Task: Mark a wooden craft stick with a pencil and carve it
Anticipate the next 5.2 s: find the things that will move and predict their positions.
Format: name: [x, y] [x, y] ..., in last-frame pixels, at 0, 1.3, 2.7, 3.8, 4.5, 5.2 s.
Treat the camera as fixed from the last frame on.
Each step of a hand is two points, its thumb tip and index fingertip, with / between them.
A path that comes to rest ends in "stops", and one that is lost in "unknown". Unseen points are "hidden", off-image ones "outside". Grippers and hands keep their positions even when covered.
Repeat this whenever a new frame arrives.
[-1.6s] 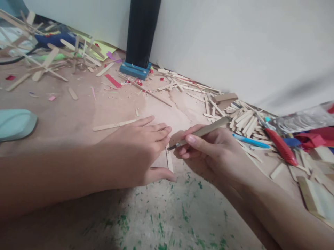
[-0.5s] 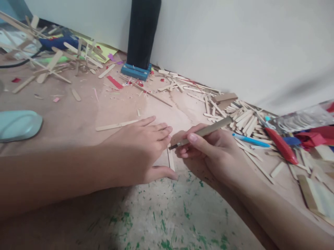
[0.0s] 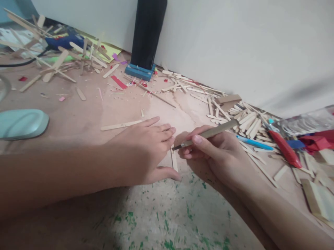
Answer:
wooden-handled carving knife: [206, 135] [204, 137] [205, 134] [207, 135] [219, 138] [214, 152]
left hand: [181, 177]/[175, 138] [181, 179]/[175, 139] [182, 180]/[175, 142] [180, 179]/[176, 140] [179, 181]/[180, 142] [181, 181]/[180, 143]
right hand: [191, 135]/[182, 140] [192, 134]/[182, 141] [191, 134]/[183, 141] [193, 135]/[186, 142] [192, 139]/[197, 152] [189, 148]/[187, 159]

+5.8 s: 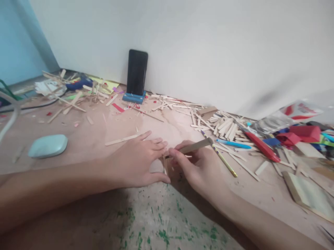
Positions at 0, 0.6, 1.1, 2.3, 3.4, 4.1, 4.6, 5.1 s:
wooden-handled carving knife: [189, 149] [189, 146] [190, 148] [188, 146] [183, 186] [178, 188] [186, 192] [188, 197]
wooden craft stick: [166, 165] [166, 165] [166, 166] [166, 165] [153, 196] stops
left hand: [172, 182]/[170, 152] [172, 181]/[170, 148] [171, 182]/[169, 148] [171, 182]/[169, 150] [155, 221]/[159, 180] [159, 223]/[159, 174] [156, 220]/[157, 172] [157, 220]/[158, 171]
right hand: [169, 149]/[170, 158] [170, 147]/[172, 154] [172, 151]/[172, 154] [167, 150]/[169, 156] [176, 190]/[178, 200] [168, 190]/[161, 201] [177, 193]/[170, 198] [177, 194]/[174, 191]

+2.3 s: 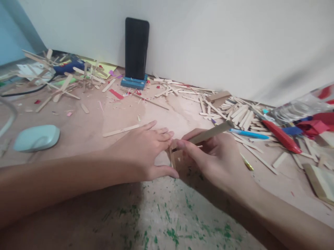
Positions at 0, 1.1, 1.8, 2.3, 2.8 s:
wooden-handled carving knife: [201, 138] [198, 186] [192, 189] [201, 194] [202, 197]
wooden craft stick: [173, 158] [158, 193] stops
left hand: [179, 177]/[175, 142] [161, 220]/[165, 174] [166, 222]/[164, 167] [163, 218]/[163, 166] [164, 219]/[163, 165]
right hand: [175, 142]/[176, 149] [189, 191]/[191, 202] [179, 191]/[170, 203] [190, 195]/[180, 198] [189, 195]/[183, 189]

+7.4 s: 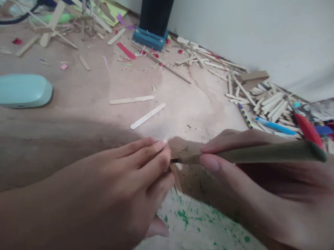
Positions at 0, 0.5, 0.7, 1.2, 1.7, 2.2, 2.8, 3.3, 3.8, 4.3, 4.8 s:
wooden-handled carving knife: [235, 156] [253, 141] [257, 141] [240, 134] [278, 133] [257, 137] [238, 136] [230, 134] [234, 133] [245, 137] [245, 139]
wooden craft stick: [174, 169] [191, 157] [190, 155] [188, 152] [186, 152] [186, 151] [186, 152] [185, 151] stops
left hand: [177, 222]/[176, 171] [202, 193]/[191, 156] [203, 190]/[192, 155] [200, 184]/[190, 156] [193, 183]/[190, 158] [200, 182]/[190, 154] [199, 186]/[190, 156] [197, 185]/[189, 157] [194, 182]/[188, 156] [195, 181]/[190, 155] [188, 173]/[191, 156]
right hand: [201, 156]/[207, 157] [217, 145]/[227, 146] [228, 134]/[230, 146] [234, 126]/[232, 135] [257, 123]/[249, 135] [233, 129]/[227, 136] [224, 128]/[223, 138] [225, 126]/[221, 134] [231, 123]/[226, 130] [229, 128]/[226, 140] [222, 130]/[223, 139]

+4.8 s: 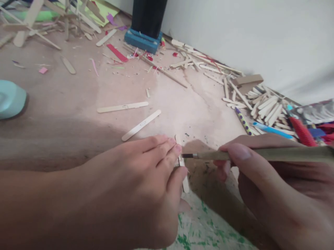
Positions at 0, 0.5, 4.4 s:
wooden-handled carving knife: [250, 155] [253, 158] [230, 159]
left hand: [187, 192]/[189, 169] [181, 186]/[189, 170] [191, 200]/[185, 173]
right hand: [224, 144]/[224, 153] [222, 147]/[228, 152] [211, 170]/[201, 159]

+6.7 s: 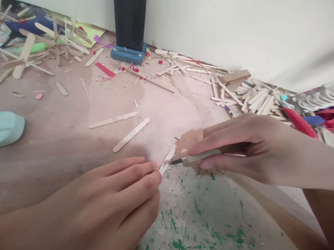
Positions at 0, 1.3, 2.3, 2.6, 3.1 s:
wooden-handled carving knife: [211, 153] hidden [196, 154] stops
wooden craft stick: [163, 167] [158, 166] stops
left hand: [150, 202]/[160, 198] [140, 196]/[154, 202] [138, 202]/[156, 197] [138, 199]/[154, 202] [142, 201]/[147, 209]

